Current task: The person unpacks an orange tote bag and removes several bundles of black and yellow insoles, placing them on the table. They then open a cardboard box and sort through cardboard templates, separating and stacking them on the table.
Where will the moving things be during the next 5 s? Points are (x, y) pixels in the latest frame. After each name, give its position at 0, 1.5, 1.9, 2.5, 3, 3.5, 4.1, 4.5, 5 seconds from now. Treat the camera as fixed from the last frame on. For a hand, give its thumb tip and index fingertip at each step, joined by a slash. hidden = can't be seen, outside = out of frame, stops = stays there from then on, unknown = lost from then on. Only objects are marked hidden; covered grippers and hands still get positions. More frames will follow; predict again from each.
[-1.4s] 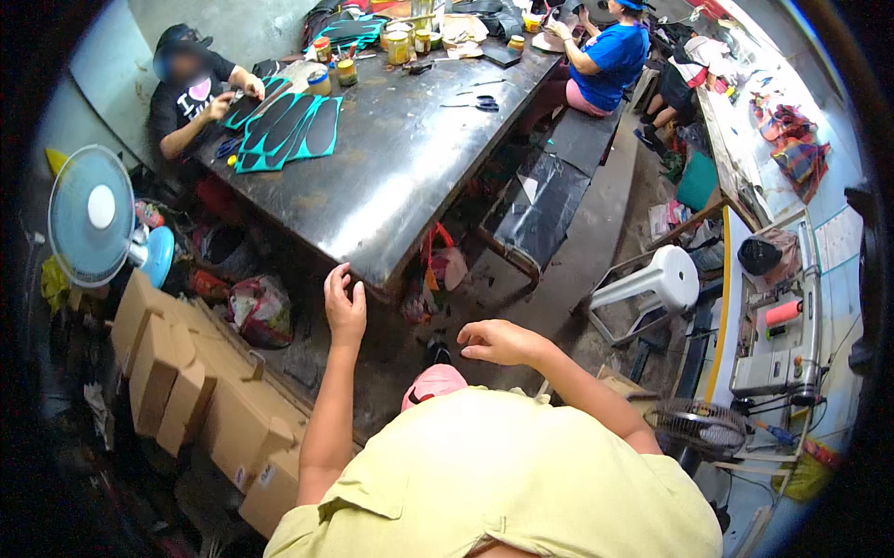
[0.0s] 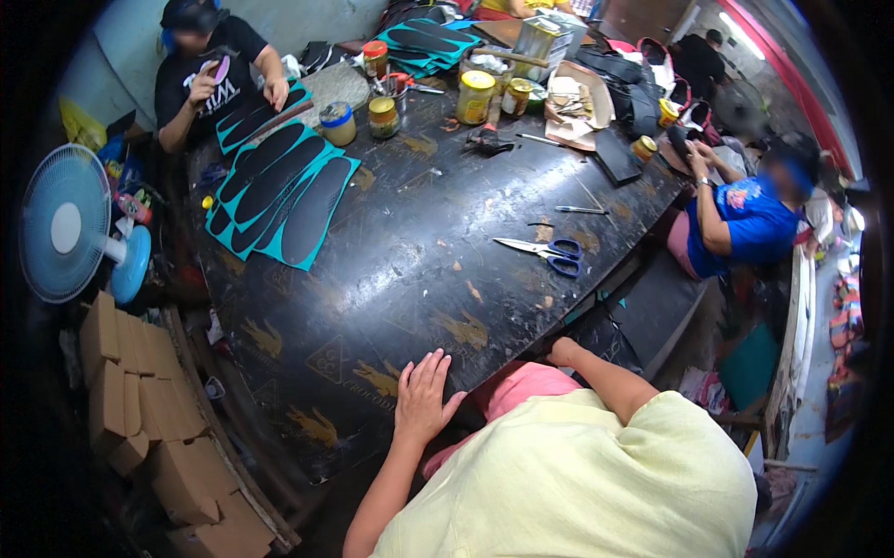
orange tote bag: hidden hidden hidden hidden hidden hidden hidden (576, 302) (612, 299)
left hand: (464, 394)/(447, 357) (568, 286)/(556, 248) (571, 282)/(557, 246) (575, 279)/(559, 244) (573, 275)/(558, 237) (574, 272)/(559, 232) (569, 269)/(555, 229) (558, 264)/(550, 225) (555, 261)/(548, 222)
right hand: (546, 358)/(552, 354) (535, 291)/(529, 291) (538, 285)/(531, 287) (542, 275)/(532, 278) (545, 269)/(534, 272) (550, 265)/(538, 268) (569, 249)/(554, 248) (592, 262)/(580, 259) (643, 274)/(623, 271)

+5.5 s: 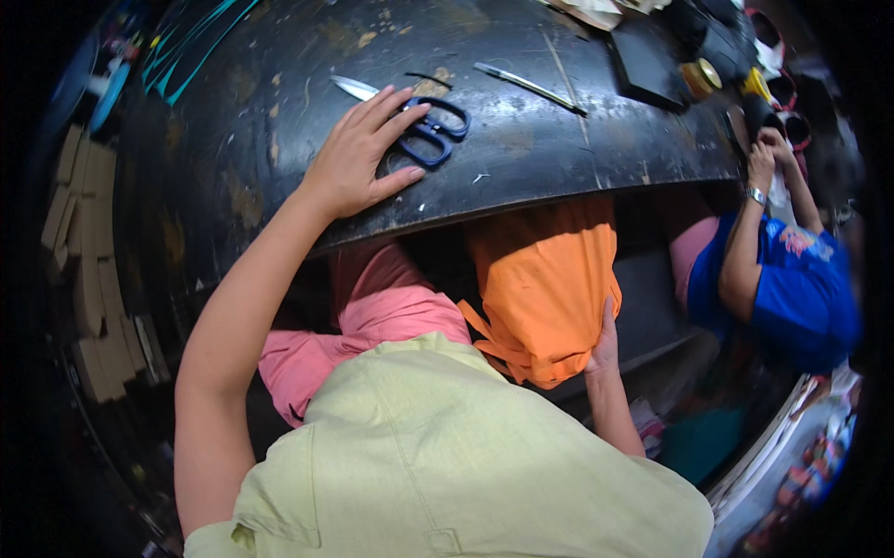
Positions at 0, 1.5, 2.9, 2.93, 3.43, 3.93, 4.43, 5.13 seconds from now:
orange tote bag: (545, 290) (520, 282) (571, 291) (574, 296) (596, 326) (705, 275) (84, 174) (165, 204)
left hand: (418, 172)/(425, 106) (432, 169)/(431, 103) (501, 322)/(520, 247) (507, 323)/(524, 243) (509, 357)/(543, 268) (539, 423)/(583, 261) (112, 216)/(161, 153) (133, 269)/(136, 260)
right hand: (608, 300)/(580, 286) (518, 279)/(522, 269) (631, 295)/(615, 275) (639, 305)/(621, 283) (647, 328)/(645, 300) (765, 335)/(772, 273) (80, 290)/(80, 261) (170, 197)/(124, 173)

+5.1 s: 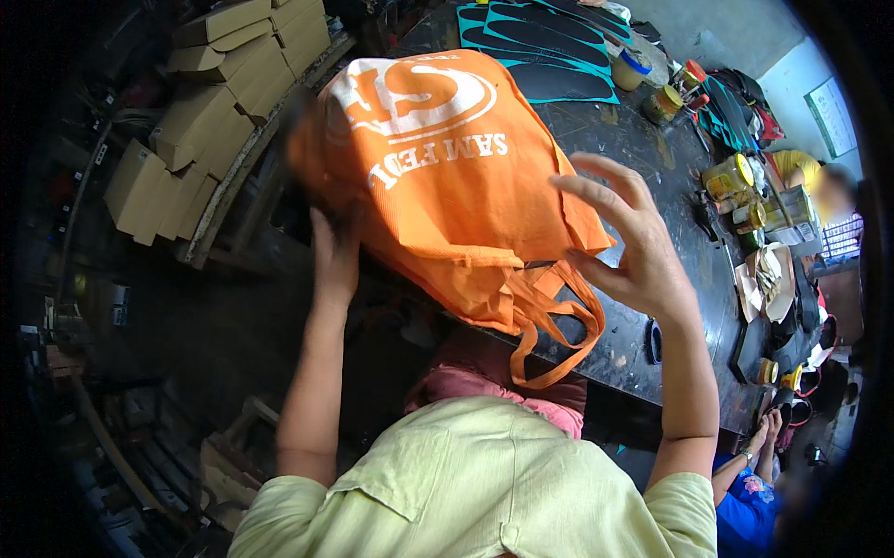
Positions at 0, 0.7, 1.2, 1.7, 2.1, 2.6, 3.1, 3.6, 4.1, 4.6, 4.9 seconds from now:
orange tote bag: (447, 188) (493, 168) (475, 147) (473, 139) (492, 160) (497, 172) (508, 152) (512, 170) (507, 145) (509, 153) (519, 155)
black bundle with orange band: hidden (532, 240) (532, 240) (532, 240) (532, 240) (532, 240) (516, 249) (629, 316) (674, 346) stops
left hand: (354, 203)/(345, 187) (398, 152)/(376, 121) (477, 242)/(471, 240) (487, 270)/(499, 268) outside (531, 64)/(556, 59) (525, 25)/(605, 35) (526, 23)/(614, 33) outside/(632, 7) (564, 23)/(644, 33) (574, 36)/(642, 36)
right hand: (563, 261)/(549, 183) (644, 147)/(620, 133) (646, 180)/(648, 184) (577, 325)/(579, 325) (680, 35)/(638, 10) (623, 161)/(601, 163) (518, 273)/(522, 214) (636, 299)/(643, 269) (523, 143)/(545, 86) (505, 134)/(533, 65) (503, 166)/(531, 103)

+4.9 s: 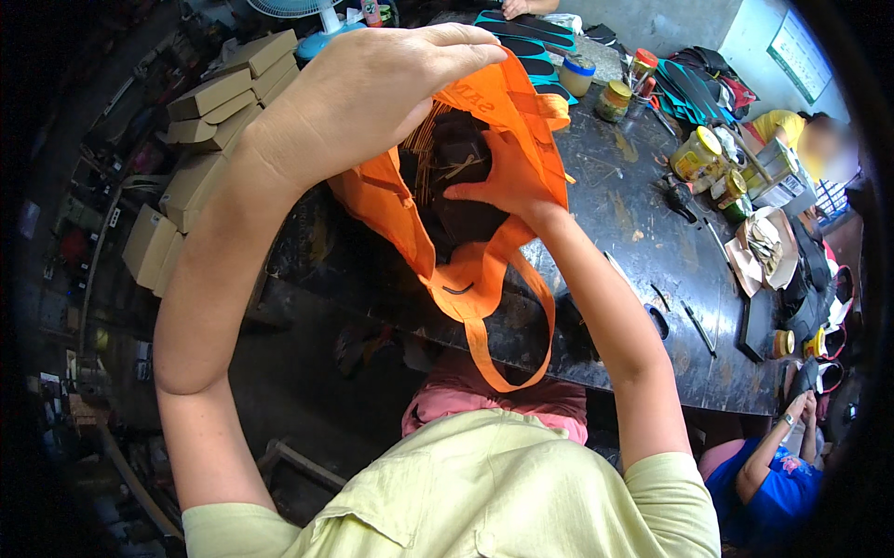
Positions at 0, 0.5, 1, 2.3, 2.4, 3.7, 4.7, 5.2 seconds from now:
orange tote bag: (454, 181) (462, 188) (459, 185) (445, 186) (448, 187) (460, 209) stops
large tied bundle of black and yellow pieces: hidden hidden hidden hidden hidden (632, 315) (656, 201) (657, 230)
left hand: (438, 70)/(495, 45) (448, 79)/(503, 54) (433, 62)/(515, 35) (529, 305)/(542, 286) (496, 283)/(466, 252) (608, 376)/(612, 323) (655, 247)/(633, 231) (507, 293)/(532, 286)
right hand: (449, 194)/(469, 132) (446, 215)/(479, 151) (443, 153)/(464, 93) (483, 192)/(477, 135) (497, 162)/(478, 139) (625, 381)/(677, 242) (646, 189)/(676, 164) (677, 237)/(686, 218)

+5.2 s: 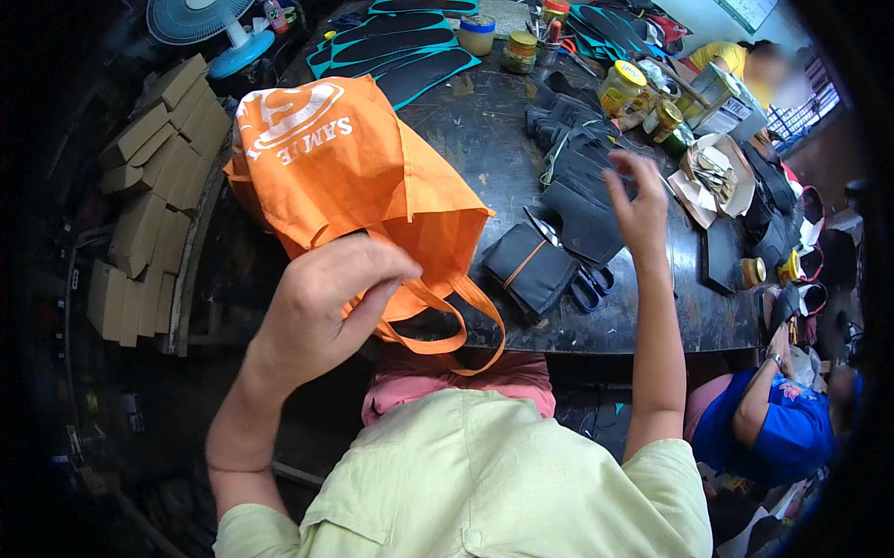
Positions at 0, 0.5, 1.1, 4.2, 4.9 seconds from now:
orange tote bag: (356, 188) (349, 193) (338, 206) hidden (332, 197)
large tied bundle of black and yellow pieces: (580, 174) (583, 153) (579, 166) stops
left hand: (392, 274)/(412, 262) (338, 272)/(343, 267) (307, 282)/(309, 280) unknown
right hand: (604, 177)/(610, 155) (572, 204)/(570, 173) (410, 133)/(407, 121) (483, 162)/(476, 109) (248, 85)/(217, 27)

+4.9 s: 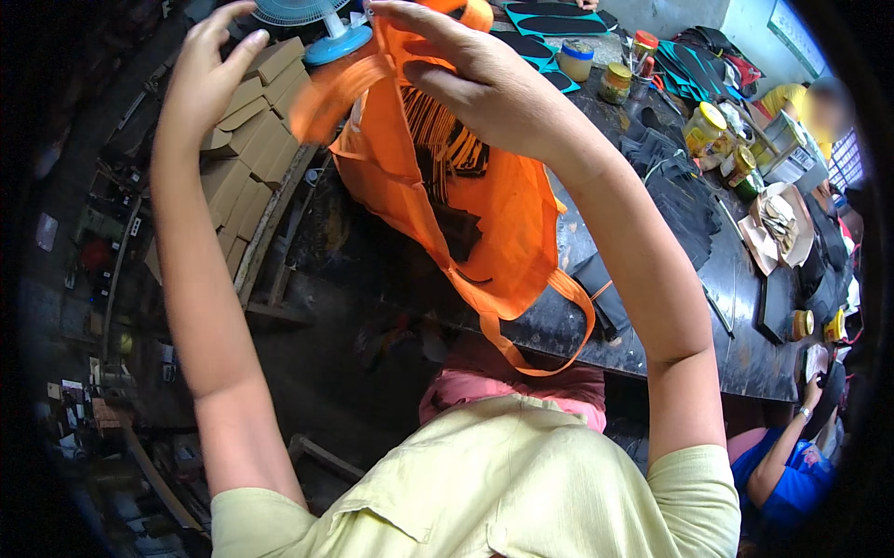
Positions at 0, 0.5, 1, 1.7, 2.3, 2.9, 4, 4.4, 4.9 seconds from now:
orange tote bag: (454, 188) (463, 206) (444, 190) (413, 177) (420, 185) (421, 176) (419, 156) stops
left hand: (246, 8)/outside (421, 123)/(376, 86) (322, 149)/(354, 81) (271, 178)/(339, 81) (276, 185)/(344, 92) (294, 145)/(380, 51) (275, 142)/(357, 52) (290, 138)/(374, 51) (290, 134)/(369, 46)
right hand: (400, 67)/(373, 6) (376, 68)/(356, 15) (403, 88)/(381, 78) (395, 187)/(380, 155) (438, 167)/(443, 123) (447, 225)/(440, 186) (399, 172)/(387, 142) (387, 178)/(389, 152) (377, 160)/(394, 148)

